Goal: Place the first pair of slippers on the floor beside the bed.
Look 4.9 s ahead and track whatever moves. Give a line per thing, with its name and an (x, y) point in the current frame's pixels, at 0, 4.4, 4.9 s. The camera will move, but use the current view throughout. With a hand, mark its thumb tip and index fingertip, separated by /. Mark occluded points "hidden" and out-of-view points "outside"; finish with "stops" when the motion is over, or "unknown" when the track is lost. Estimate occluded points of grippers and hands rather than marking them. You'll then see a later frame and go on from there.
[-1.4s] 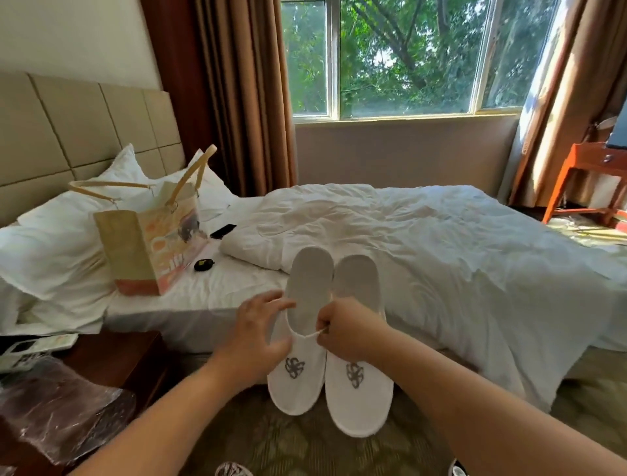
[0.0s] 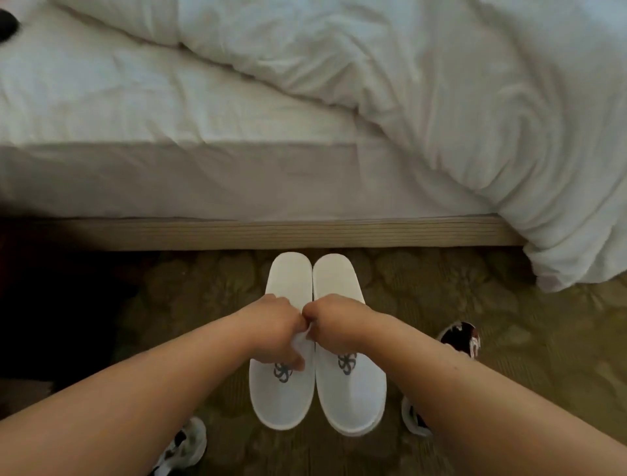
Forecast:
pair of all-white slippers: (316, 343) hidden (331, 314)

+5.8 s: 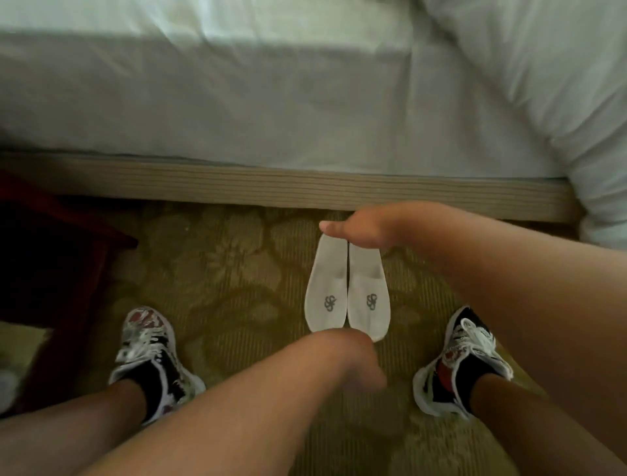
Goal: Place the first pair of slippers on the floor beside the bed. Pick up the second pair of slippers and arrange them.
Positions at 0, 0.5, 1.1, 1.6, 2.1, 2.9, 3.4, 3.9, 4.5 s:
left hand: (383, 382)/(363, 363) outside/(271, 393) unknown
right hand: (316, 222)/(342, 227) (195, 269)/(285, 231) unknown

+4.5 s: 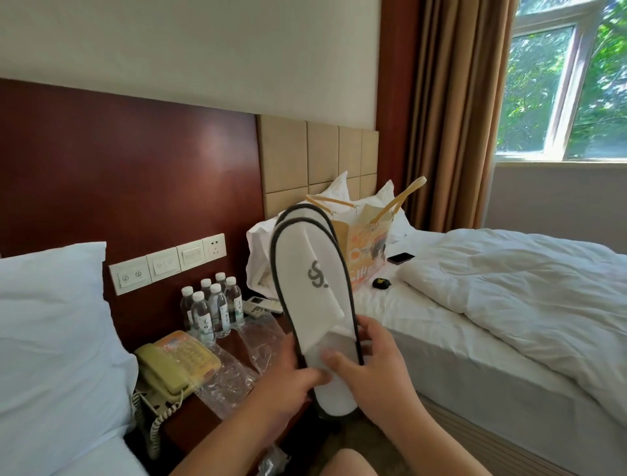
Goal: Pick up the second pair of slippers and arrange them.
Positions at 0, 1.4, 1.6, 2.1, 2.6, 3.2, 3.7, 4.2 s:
white slipper with dark trim: (315, 312) (415, 304) (414, 305) (411, 308) (404, 302) (384, 279) (371, 281) (384, 268)
white slipper with dark trim: (306, 212) (341, 300) (339, 299) (342, 304) (369, 309) (351, 290) (341, 292) (334, 273)
left hand: (328, 380)/(319, 331) (365, 357)/(333, 327) (362, 356)/(330, 324) (361, 350)/(340, 323) (383, 345)/(383, 338) (372, 317)/(357, 306) (363, 305)/(329, 294) (339, 281)/(335, 273)
right hand: (325, 348)/(344, 322) (450, 325)/(444, 314) (449, 324)/(441, 313) (435, 321)/(422, 316) (400, 328)/(397, 332) (387, 320)/(366, 308) (382, 306)/(363, 305) (386, 281)/(364, 274)

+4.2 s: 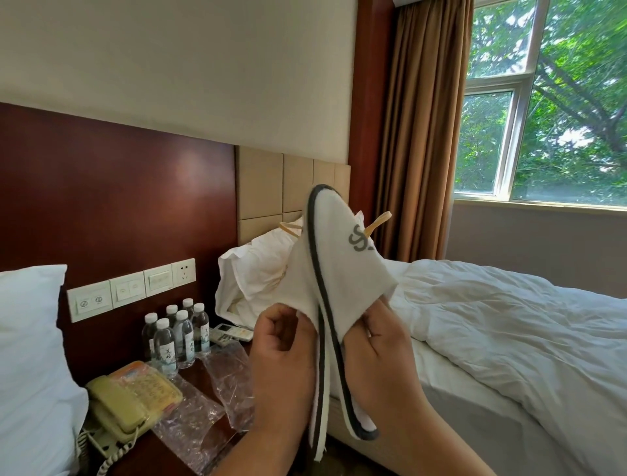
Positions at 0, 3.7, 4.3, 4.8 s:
white slipper with dark trim: (348, 299) hidden hidden (422, 298)
white slipper with dark trim: (302, 304) (323, 296) (326, 295) (340, 294)
left hand: (306, 311)/(303, 304) (335, 300)/(330, 314) (339, 301)/(334, 315) (355, 303)/(352, 320)

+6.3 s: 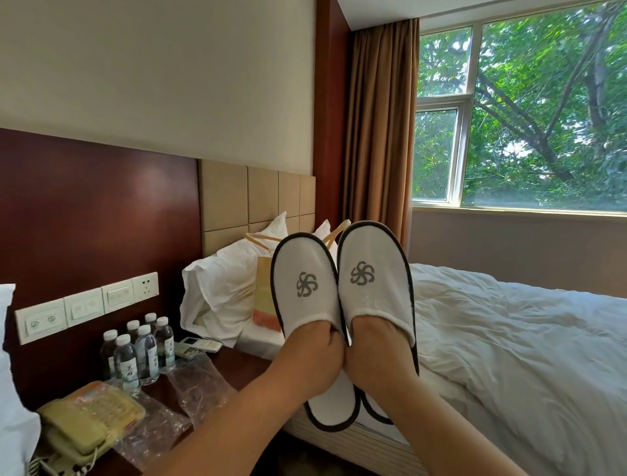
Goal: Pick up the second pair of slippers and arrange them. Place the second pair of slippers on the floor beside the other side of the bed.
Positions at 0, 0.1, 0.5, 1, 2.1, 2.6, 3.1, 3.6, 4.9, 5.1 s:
white slipper with dark trim: (377, 312) (380, 315) (386, 310) (348, 320) (440, 308) (497, 300) outside outside outside hidden
white slipper with dark trim: (312, 322) (315, 329) (370, 372) (356, 398) (441, 367) (497, 340) (626, 248) outside outside hidden
left hand: (334, 330)/(332, 342) (344, 341)/(357, 332) (285, 297)/(298, 309) (253, 326)/(278, 338) (360, 298)/(376, 318) (431, 285)/(444, 301) (543, 209)/(557, 228) outside outside outside
right hand: (340, 332)/(348, 323) (345, 334)/(350, 320) (375, 346)/(369, 346) (357, 346)/(340, 351) (451, 332)/(453, 329) (502, 312)/(496, 307) outside outside outside unknown

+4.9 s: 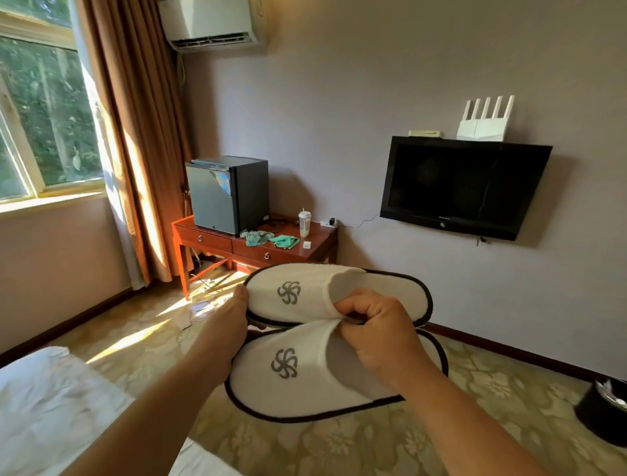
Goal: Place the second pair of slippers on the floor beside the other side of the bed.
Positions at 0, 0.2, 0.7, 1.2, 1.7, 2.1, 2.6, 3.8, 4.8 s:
white slipper with dark trim: (336, 294) (353, 261) (317, 225) (259, 209) (217, 197) (186, 184) (134, 175) (7, 172) outside
white slipper with dark trim: (333, 371) (354, 317) (326, 264) (268, 237) (227, 220) (199, 203) (148, 193) (34, 188) outside
left hand: (240, 281)/(257, 304) (274, 253)/(285, 272) (257, 230)/(268, 243) (210, 219)/(222, 231) (173, 204)/(184, 216) (145, 191)/(157, 202) (89, 186)/(105, 194) outside outside
right hand: (336, 323)/(326, 310) (356, 280)/(349, 271) (321, 239)/(320, 229) (261, 218)/(257, 208) (222, 203)/(217, 198) (195, 190)/(192, 184) (141, 180)/(142, 176) (22, 177)/(28, 169) outside

